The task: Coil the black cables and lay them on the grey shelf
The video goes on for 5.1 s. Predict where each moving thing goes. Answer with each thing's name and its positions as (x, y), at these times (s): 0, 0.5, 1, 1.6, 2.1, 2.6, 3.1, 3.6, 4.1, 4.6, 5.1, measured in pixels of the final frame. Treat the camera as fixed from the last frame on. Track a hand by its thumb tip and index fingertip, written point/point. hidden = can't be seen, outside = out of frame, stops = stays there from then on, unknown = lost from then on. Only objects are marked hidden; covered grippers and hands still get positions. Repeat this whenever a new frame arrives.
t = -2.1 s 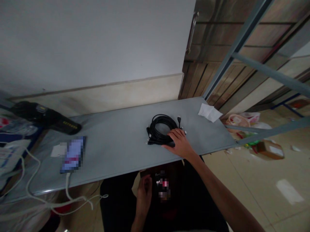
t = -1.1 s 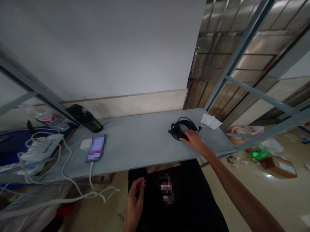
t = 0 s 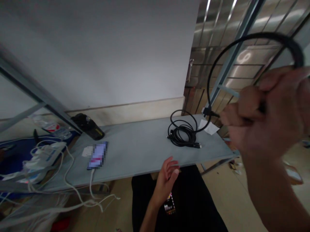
black cable: (213, 71) (185, 147) (202, 165) (212, 167) (249, 160) (234, 163) (211, 160) (205, 165) (203, 176) (178, 194) (173, 190)
left hand: (175, 170)/(174, 159) (163, 151)/(167, 147) (181, 156)/(177, 152) (216, 178)/(222, 180) (177, 170)/(174, 162) (191, 144)/(196, 144) (207, 162)/(210, 160) (165, 186)/(166, 179) (173, 192)/(179, 188) (177, 199)/(179, 184) (54, 214)/(70, 198)
right hand: (291, 58)/(265, 92) (182, 165)/(179, 167) (193, 200)/(186, 197) (205, 183)/(201, 171) (254, 179)/(245, 188) (229, 182)/(225, 189) (211, 168)/(206, 168) (210, 175)/(203, 177) (204, 187)/(199, 184) (196, 210)/(181, 195) unknown

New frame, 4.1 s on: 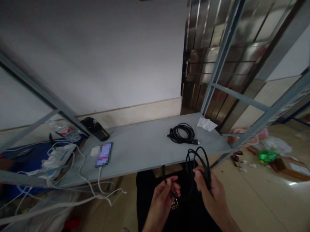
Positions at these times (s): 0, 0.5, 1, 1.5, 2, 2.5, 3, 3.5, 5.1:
black cable: (196, 164) (171, 172) (171, 178) (179, 171) (157, 163) (155, 149) (149, 149) (150, 146) (146, 143)
left hand: (170, 179)/(177, 177) (171, 179)/(174, 171) (74, 194)/(84, 183) (102, 183)/(110, 169) (148, 163)/(154, 159) (148, 147)/(148, 146) (142, 151)/(136, 144) (154, 155)/(149, 151) (149, 153)/(146, 147)
right hand: (196, 172)/(194, 172) (187, 188)/(176, 179) unknown

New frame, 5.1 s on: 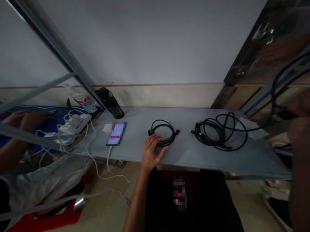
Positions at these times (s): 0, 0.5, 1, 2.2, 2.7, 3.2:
black cable: hidden hidden hidden (240, 157) (270, 162) (308, 167)
left hand: (167, 147)/(164, 138) (207, 179)/(198, 150) (216, 157)/(210, 156) (234, 156)/(232, 153) (216, 167)/(219, 166) (242, 159)/(247, 140)

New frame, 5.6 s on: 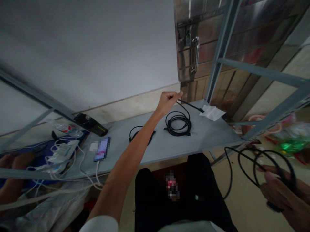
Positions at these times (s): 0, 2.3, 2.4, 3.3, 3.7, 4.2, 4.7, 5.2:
black cable: hidden (168, 155) (161, 148) (145, 151) (141, 136) (144, 136) (140, 135) (140, 137)
black cable: (178, 117) (177, 125) stops
left hand: (185, 93)/(173, 104) (85, 176)/(98, 170) (103, 172)/(113, 166) (132, 151)/(139, 152) (136, 139)/(136, 138) (141, 141)/(136, 133) (148, 141)/(149, 137) (150, 143)/(147, 139)

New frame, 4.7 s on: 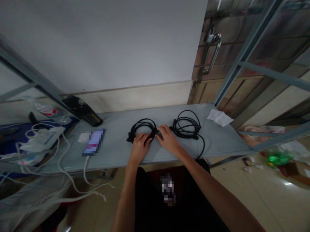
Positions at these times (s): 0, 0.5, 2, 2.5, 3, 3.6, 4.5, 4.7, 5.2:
black cable: (187, 126) (187, 126) (225, 149) (197, 146) (170, 147) (184, 153) (191, 162) (199, 163) (221, 161)
left hand: (151, 138)/(152, 134) (153, 141)/(150, 136) (217, 160)/(210, 142) (227, 162)/(217, 148) (187, 150)/(186, 151) (195, 155)/(197, 142) (205, 145)/(207, 146) (202, 148)/(208, 157) (178, 171)/(194, 167)
right hand: (157, 134)/(156, 130) (192, 148)/(203, 142) (264, 142)/(256, 132) (224, 160)/(208, 139) (197, 173)/(194, 165) (188, 196)/(189, 182) (192, 189)/(181, 181) (206, 178)/(200, 192) (268, 161)/(261, 187)

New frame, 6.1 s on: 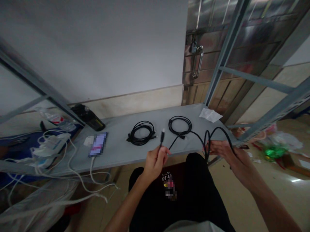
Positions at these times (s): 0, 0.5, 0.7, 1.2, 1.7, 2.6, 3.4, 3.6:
black cable: (206, 142) (184, 143) (186, 138) (179, 142) (176, 144) (175, 152) (143, 133) (142, 132)
left hand: (164, 148)/(168, 155) (104, 137)/(110, 142) (121, 134)/(129, 139) (159, 135)/(168, 134) (172, 130)/(179, 132) (168, 146)/(167, 149) (136, 135)/(134, 132) (135, 136)/(129, 129)

